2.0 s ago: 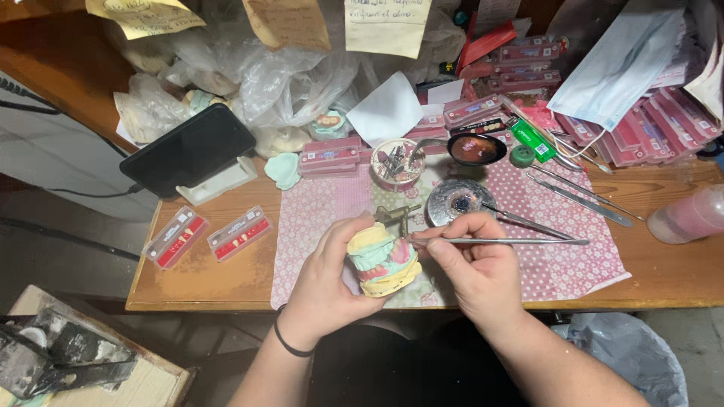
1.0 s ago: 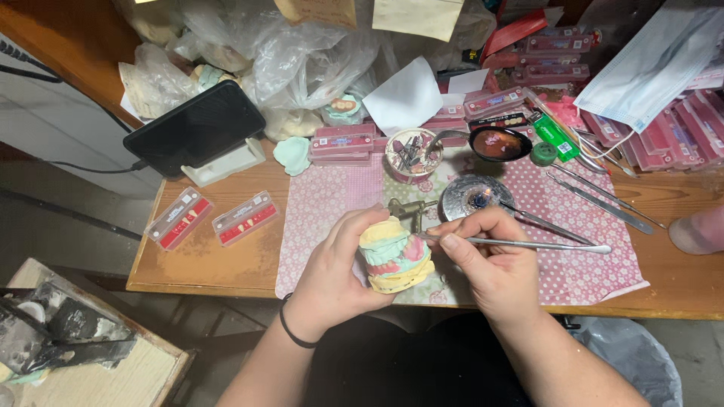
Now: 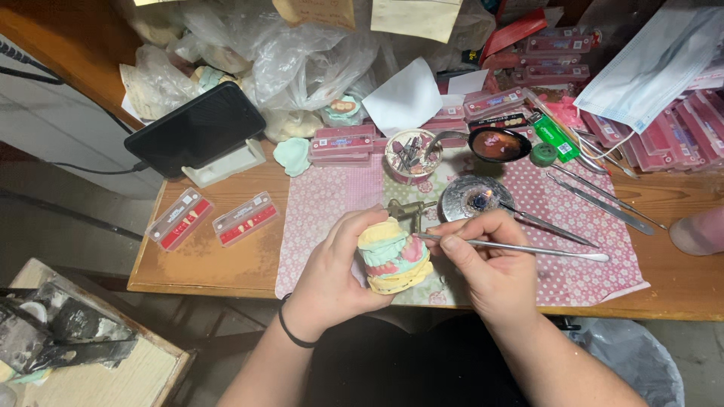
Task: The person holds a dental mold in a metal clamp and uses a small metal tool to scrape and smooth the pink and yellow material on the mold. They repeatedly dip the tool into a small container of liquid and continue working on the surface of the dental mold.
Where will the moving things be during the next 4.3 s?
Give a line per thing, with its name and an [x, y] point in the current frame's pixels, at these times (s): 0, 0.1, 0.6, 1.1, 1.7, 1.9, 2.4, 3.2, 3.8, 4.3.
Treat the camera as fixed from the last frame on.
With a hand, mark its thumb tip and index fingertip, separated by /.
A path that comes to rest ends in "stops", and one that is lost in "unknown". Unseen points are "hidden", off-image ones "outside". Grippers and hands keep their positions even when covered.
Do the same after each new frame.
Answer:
metal wax carving tool: [511, 246] [512, 245] [514, 249] [515, 252] [512, 267] [515, 268] [509, 271] [498, 281] [501, 282] [482, 318]
right hand: [448, 240]/[460, 241] [444, 238]/[458, 238] [443, 243]/[458, 242] [441, 246]/[458, 245] [441, 254]/[457, 257] [444, 257]/[461, 259] [440, 262]/[454, 262] [436, 265]/[456, 265] [439, 272]/[457, 270] [420, 284]/[448, 291]

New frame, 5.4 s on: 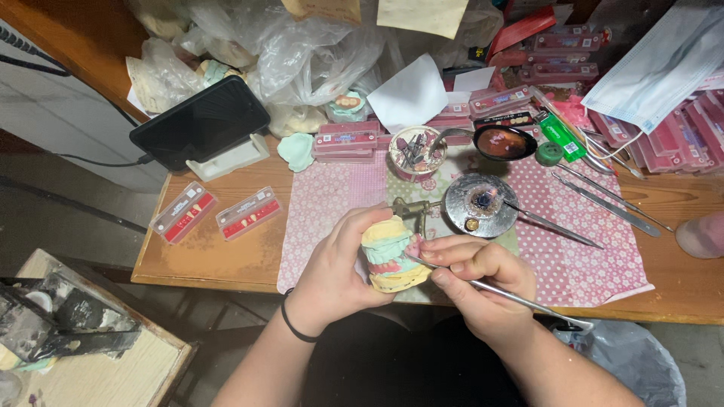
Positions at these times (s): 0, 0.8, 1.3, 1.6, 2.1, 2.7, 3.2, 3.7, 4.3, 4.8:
metal wax carving tool: [498, 291] [504, 280] [518, 261] [511, 260] [517, 255] [509, 255] [505, 257] [553, 261] [631, 98] [648, 127]
right hand: [438, 277]/[460, 280] [438, 272]/[461, 270] [451, 255]/[472, 254] [442, 257]/[460, 255] [449, 249]/[472, 250] [438, 253]/[458, 253] [439, 254]/[459, 253] [488, 256]/[508, 250] [550, 133]/[563, 125] [585, 122]/[622, 124]

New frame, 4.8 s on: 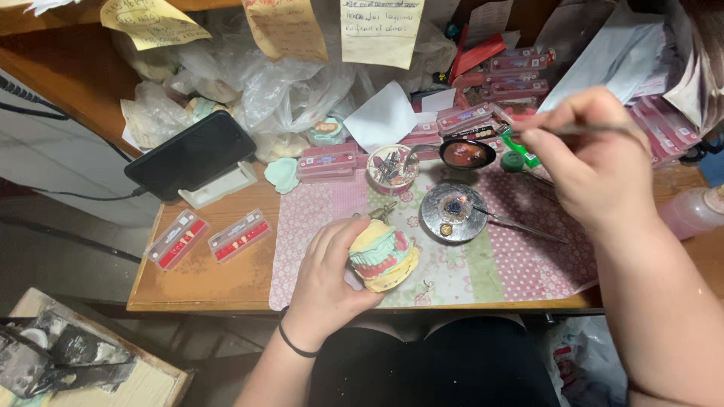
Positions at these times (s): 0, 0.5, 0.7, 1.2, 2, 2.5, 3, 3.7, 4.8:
metal wax carving tool: [575, 130] outside outside [589, 293] [474, 299] [479, 292] [484, 299] [476, 301] [473, 299]
plastic torch bottle with pink liquid: [693, 213] [693, 213] [693, 213] [573, 245] [444, 279] [450, 269] [454, 275] [447, 278] [444, 277]
left hand: [385, 279]/[368, 223] [386, 284]/[376, 222] [379, 285]/[367, 221] [388, 267]/[359, 224] [373, 270]/[356, 238] [367, 274]/[360, 245] [390, 273]/[361, 236] [392, 270]/[365, 215] [420, 273]/[373, 216]
right hand: [526, 130]/[554, 129] outside [698, 222]/outside [539, 269]/[579, 226] [426, 311]/[447, 253] [430, 299]/[454, 246] [437, 305]/[460, 248] [429, 307]/[453, 254] [425, 305]/[450, 256]

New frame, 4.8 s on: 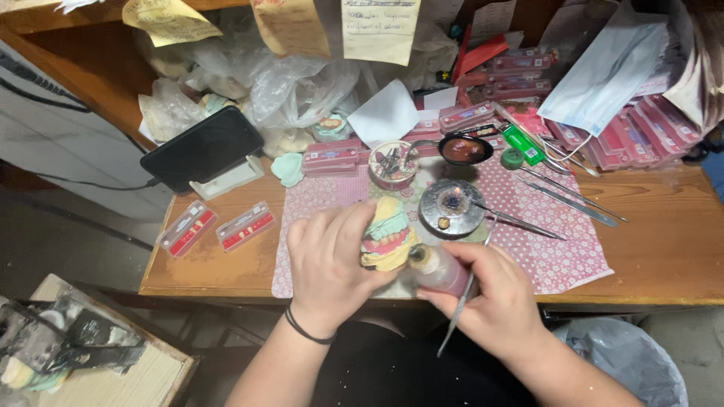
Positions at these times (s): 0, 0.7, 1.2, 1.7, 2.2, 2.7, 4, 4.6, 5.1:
dental mold in metal articulator: [387, 235] [354, 209] [380, 226] [382, 234] [374, 233] stops
metal wax carving tool: [466, 292] [688, 238] [652, 292] [482, 260] [470, 267] [467, 269] [469, 251] [459, 266] [467, 256]
plastic torch bottle with pink liquid: [439, 270] [684, 202] [662, 203] stops
left hand: [414, 263]/[369, 208] [377, 236]/[321, 183] [396, 255]/[364, 196] [394, 256]/[373, 201] [387, 257]/[363, 199] [388, 259]/[361, 199] [393, 252]/[359, 205] stops
right hand: [420, 296]/[445, 250] [654, 210]/[703, 194] [596, 247]/[595, 221] [428, 250]/[433, 242] [417, 253]/[433, 251] [414, 255]/[427, 252] [423, 249]/[441, 248] [411, 257]/[425, 256] [420, 253]/[436, 251]

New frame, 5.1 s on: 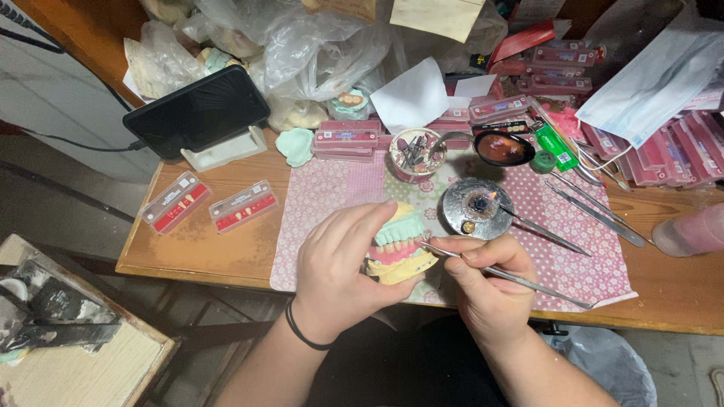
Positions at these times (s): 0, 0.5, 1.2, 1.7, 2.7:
dental mold in metal articulator: [400, 243] [403, 243] [404, 247] [415, 244] [421, 239]
metal wax carving tool: [506, 275] [507, 276] [511, 275] [631, 162] [669, 111]
left hand: [421, 263]/[392, 207] [421, 262]/[395, 209] [425, 267]/[398, 212] [444, 280]/[403, 216] [431, 291]/[410, 210]
right hand: [450, 265]/[469, 264] [450, 265]/[471, 267] [451, 266]/[469, 266] [562, 154]/[593, 147] [585, 137]/[610, 129]

